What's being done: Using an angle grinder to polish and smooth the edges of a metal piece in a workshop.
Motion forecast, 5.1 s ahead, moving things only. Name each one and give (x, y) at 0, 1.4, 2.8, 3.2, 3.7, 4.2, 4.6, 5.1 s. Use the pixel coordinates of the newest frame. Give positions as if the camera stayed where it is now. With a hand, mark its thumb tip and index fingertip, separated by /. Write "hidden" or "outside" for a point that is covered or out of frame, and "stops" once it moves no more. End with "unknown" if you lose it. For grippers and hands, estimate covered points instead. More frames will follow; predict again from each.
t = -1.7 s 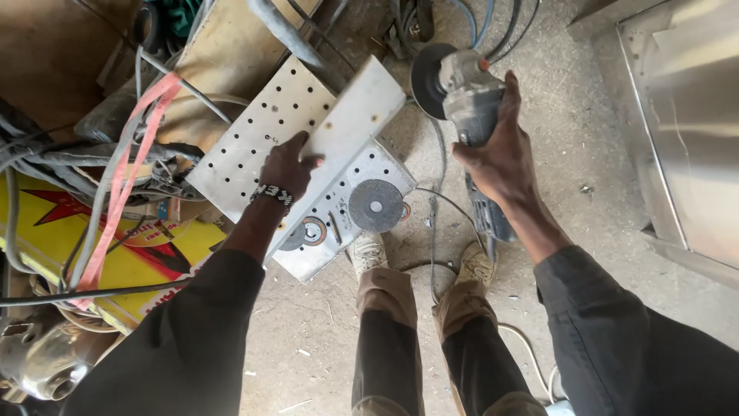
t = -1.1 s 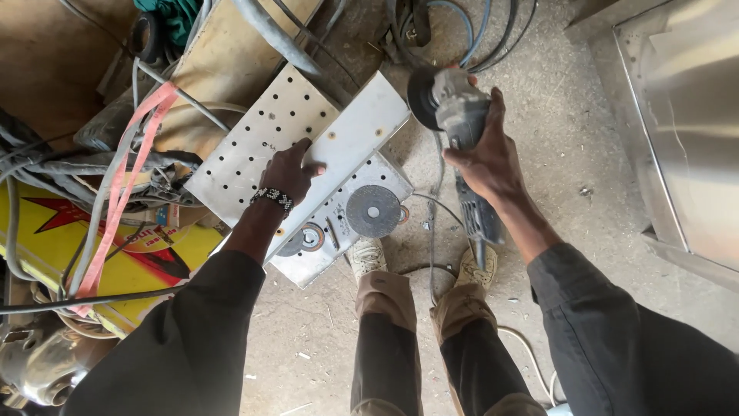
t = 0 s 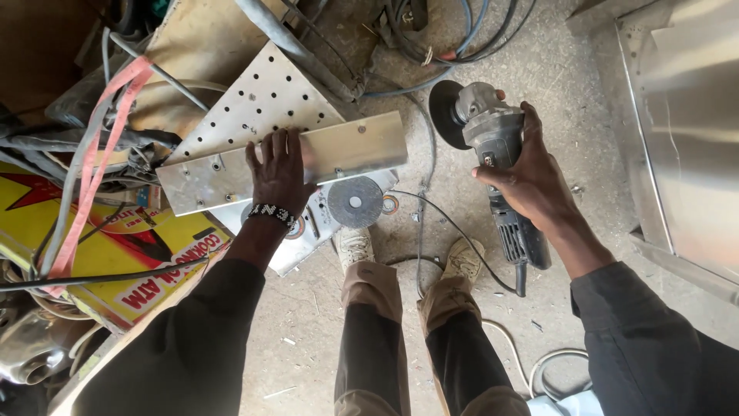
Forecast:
grey and black angle grinder: (499, 159) (457, 174) (474, 195) (466, 166) (486, 236) (490, 230) (472, 220) (449, 207)
long steel strip with weld spots: (285, 163) (283, 154) (283, 153) (282, 154) (280, 155) (253, 122) (305, 148) (315, 140)
left hand: (312, 191)/(294, 130) (312, 178)/(287, 121) (310, 177)/(288, 120) (309, 178)/(287, 120) (304, 181)/(286, 123) (247, 131)/(229, 114) (291, 151)/(285, 143) (297, 157)/(290, 144)
right hand: (470, 165)/(517, 95) (446, 201)/(474, 122) (448, 210)/(474, 148) (441, 182)/(467, 116) (466, 254)/(496, 187) (470, 242)/(488, 188) (447, 237)/(485, 164) (434, 229)/(462, 148)

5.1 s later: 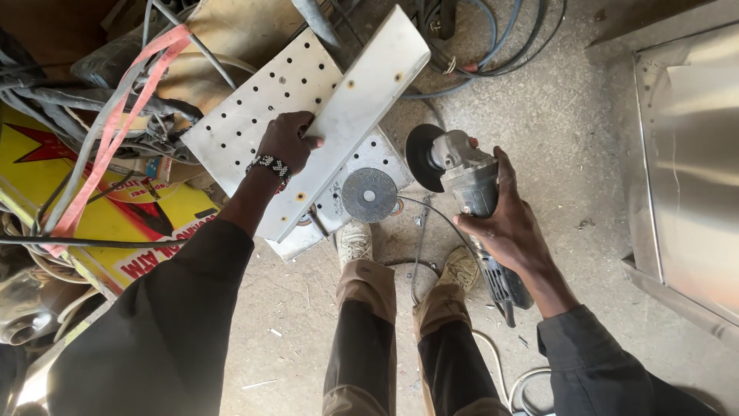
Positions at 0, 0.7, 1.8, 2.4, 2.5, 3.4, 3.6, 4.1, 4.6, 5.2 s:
grey and black angle grinder: (477, 202) (514, 209) (474, 119) (477, 117) (473, 120) (470, 121) (471, 119) (457, 156) (446, 170) (444, 167)
left hand: (321, 142)/(315, 128) (350, 168)/(333, 105) (348, 171)/(327, 110) (344, 168)/(326, 109) (345, 168)/(327, 110) (345, 168)/(328, 109) (347, 169)/(326, 109) (342, 173)/(323, 112) stops
right hand: (460, 222)/(496, 146) (487, 220)/(541, 153) (474, 141)/(477, 62) (476, 134)/(486, 62) (475, 137)/(479, 65) (471, 139)/(477, 69) (471, 134)/(486, 67) (466, 172)/(469, 104) (452, 187)/(449, 122) (451, 186)/(446, 118)

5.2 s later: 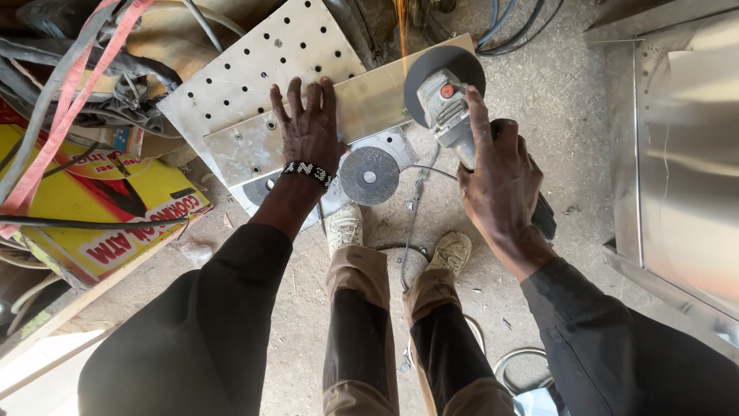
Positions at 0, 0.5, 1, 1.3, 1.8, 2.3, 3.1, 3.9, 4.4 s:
grey and black angle grinder: (465, 146) (465, 151) (470, 151) (516, 158) (587, 157) (552, 157) (433, 45) (413, 46) (421, 34)
long steel strip with weld spots: (342, 111) (342, 110) (345, 110) (344, 108) (280, 91) (303, 76) (305, 87) stops
left hand: (341, 150)/(325, 83) (342, 148)/(326, 83) (345, 146)/(328, 80) (345, 143)/(328, 90) (319, 69)/(287, 129) (326, 117)/(276, 74) (322, 111)/(299, 50) (295, 103)/(298, 50) (310, 106)/(298, 52)
right hand: (469, 168)/(475, 90) (470, 166)/(470, 96) (469, 160)/(484, 97) (495, 172)/(556, 106) (548, 173)/(643, 112) (517, 172)/(599, 100) (422, 78)/outside (417, 84)/outside (416, 72)/outside

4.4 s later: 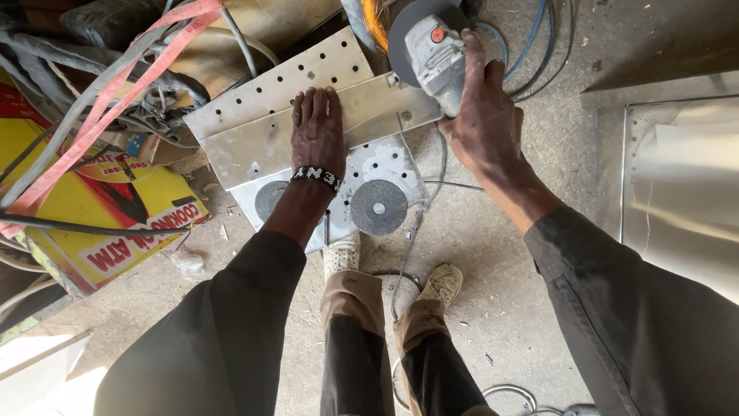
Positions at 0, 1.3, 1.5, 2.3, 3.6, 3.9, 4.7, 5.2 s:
grey and black angle grinder: (453, 92) (450, 113) (492, 103) (488, 90) (495, 139) (494, 137) (497, 137) (466, 148)
long steel strip with weld spots: (329, 121) (331, 123) (334, 124) (335, 119) (342, 117) stops
left hand: (334, 138)/(332, 89) (345, 146)/(332, 88) (341, 147)/(335, 86) (325, 134)/(334, 87) (326, 133)/(334, 87) (326, 133)/(334, 88) (326, 132)/(333, 87) (347, 148)/(335, 87)
right hand: (441, 123)/(478, 34) (448, 141)/(471, 57) (471, 130)/(533, 58) (475, 124)/(535, 39) (484, 163)/(535, 96) (481, 164)/(536, 95) (491, 151)/(539, 90) (457, 173)/(501, 100)

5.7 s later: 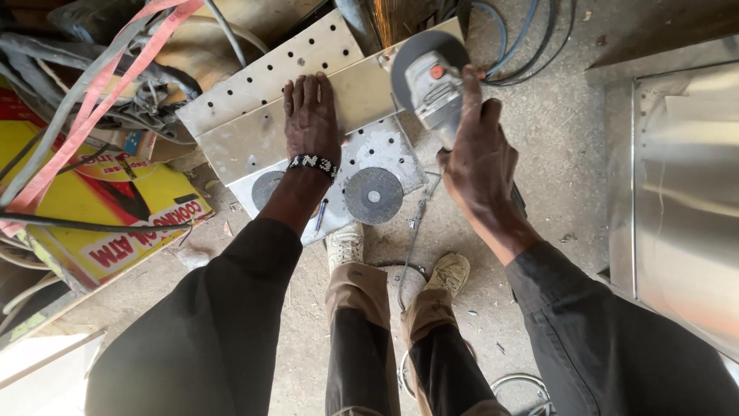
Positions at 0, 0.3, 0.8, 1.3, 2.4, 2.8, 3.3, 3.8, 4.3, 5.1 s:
grey and black angle grinder: (447, 125) (448, 122) (447, 125) (529, 185) (489, 165) (467, 156) (466, 152) (459, 143) (463, 159) (477, 160)
long steel strip with weld spots: (330, 103) (329, 102) (333, 101) (348, 98) (357, 123) stops
left hand: (347, 139)/(323, 72) (344, 137)/(321, 73) (336, 134)/(323, 74) (342, 141)/(329, 76) (350, 163)/(347, 95) stops
right hand: (452, 139)/(477, 73) (451, 143)/(480, 72) (447, 148)/(475, 77) (502, 211)/(569, 143) (479, 194)/(511, 110) (465, 178)/(475, 99) (465, 174)/(472, 93) (459, 165)/(469, 85) (462, 182)/(472, 100) (471, 185)/(493, 103)

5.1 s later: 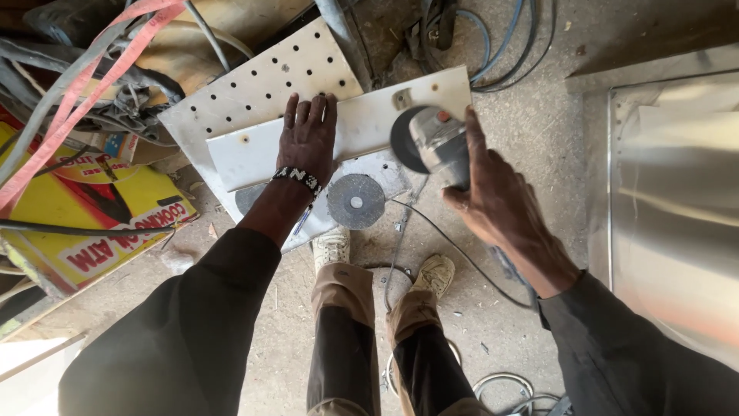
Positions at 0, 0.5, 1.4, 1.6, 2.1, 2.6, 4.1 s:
grey and black angle grinder: (455, 168) (469, 150) (476, 154) (476, 146) (519, 184) (387, 172) (316, 182)
long steel strip with weld spots: (341, 128) (340, 127) (341, 127) (341, 129) (379, 104) (366, 107) (352, 114)
left hand: (336, 164)/(331, 98) (334, 166)/(332, 98) (334, 166)/(334, 98) (335, 165)/(334, 97) (373, 137)/(365, 72) (294, 194)/(244, 130) (285, 193)/(246, 141)
right hand: (449, 191)/(470, 113) (465, 171)/(488, 99) (469, 178)/(493, 97) (468, 169)/(491, 93) (489, 204)/(559, 125) (371, 200)/(397, 107) (323, 214)/(292, 130)

